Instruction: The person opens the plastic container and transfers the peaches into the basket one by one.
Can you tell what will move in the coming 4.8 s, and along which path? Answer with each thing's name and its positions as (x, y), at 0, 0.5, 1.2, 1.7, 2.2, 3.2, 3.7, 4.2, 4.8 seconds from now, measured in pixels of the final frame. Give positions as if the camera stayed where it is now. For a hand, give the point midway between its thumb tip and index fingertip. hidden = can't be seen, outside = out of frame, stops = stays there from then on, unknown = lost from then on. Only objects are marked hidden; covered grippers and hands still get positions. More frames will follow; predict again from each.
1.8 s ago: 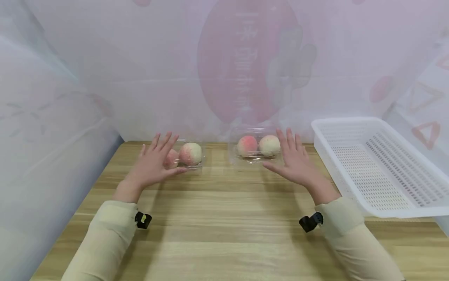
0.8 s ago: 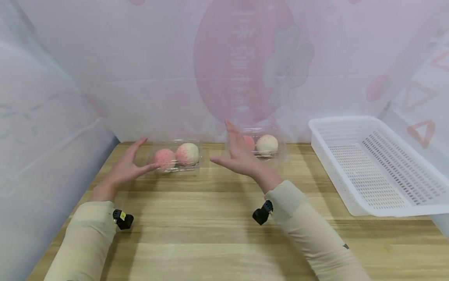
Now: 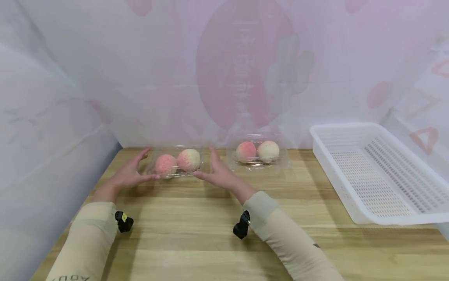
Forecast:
clear plastic clamshell container: (178, 162) (178, 162) (178, 163) (181, 164) (182, 162) (188, 155) (200, 155) (209, 159) (222, 167)
pink and cream peach: (189, 160) (189, 160) (189, 160) (192, 162) (194, 160) (200, 153) (213, 153) (221, 156) (235, 164)
left hand: (150, 161) (152, 163) (154, 165) (156, 165) (158, 163) (161, 158) (172, 160) (181, 164) (192, 173)
right hand: (196, 156) (196, 160) (192, 163) (195, 164) (197, 162) (205, 157) (218, 157) (229, 160) (245, 170)

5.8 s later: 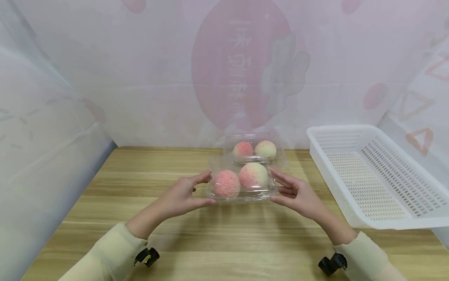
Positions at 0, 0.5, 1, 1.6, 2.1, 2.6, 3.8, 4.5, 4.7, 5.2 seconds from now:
clear plastic clamshell container: (241, 180) (246, 186) (250, 189) (255, 193) stops
pink and cream peach: (253, 177) (258, 182) (262, 185) (267, 190) (265, 191) stops
left hand: (208, 185) (214, 189) (218, 192) (222, 197) (220, 197) (220, 198) (214, 185) (218, 189) (218, 191) (218, 193)
right hand: (264, 183) (269, 188) (272, 191) (277, 196) (274, 198) (275, 201) (239, 186) (228, 200) stops

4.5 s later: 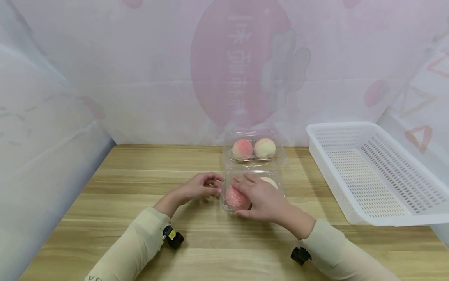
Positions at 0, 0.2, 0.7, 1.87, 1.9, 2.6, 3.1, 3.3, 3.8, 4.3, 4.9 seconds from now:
left hand: (217, 186) (218, 189) (217, 191) (217, 198) (217, 198) (219, 198) stops
right hand: (227, 198) (227, 197) (228, 197) (226, 196) (226, 196) (227, 200) (230, 199) (234, 199) (255, 199) (258, 198) (260, 196)

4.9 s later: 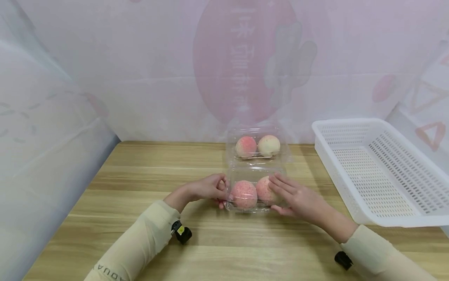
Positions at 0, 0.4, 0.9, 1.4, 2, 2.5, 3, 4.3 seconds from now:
right hand: (264, 194) (264, 193) (265, 191) (269, 194) (267, 192) (267, 184) (268, 163) (269, 137)

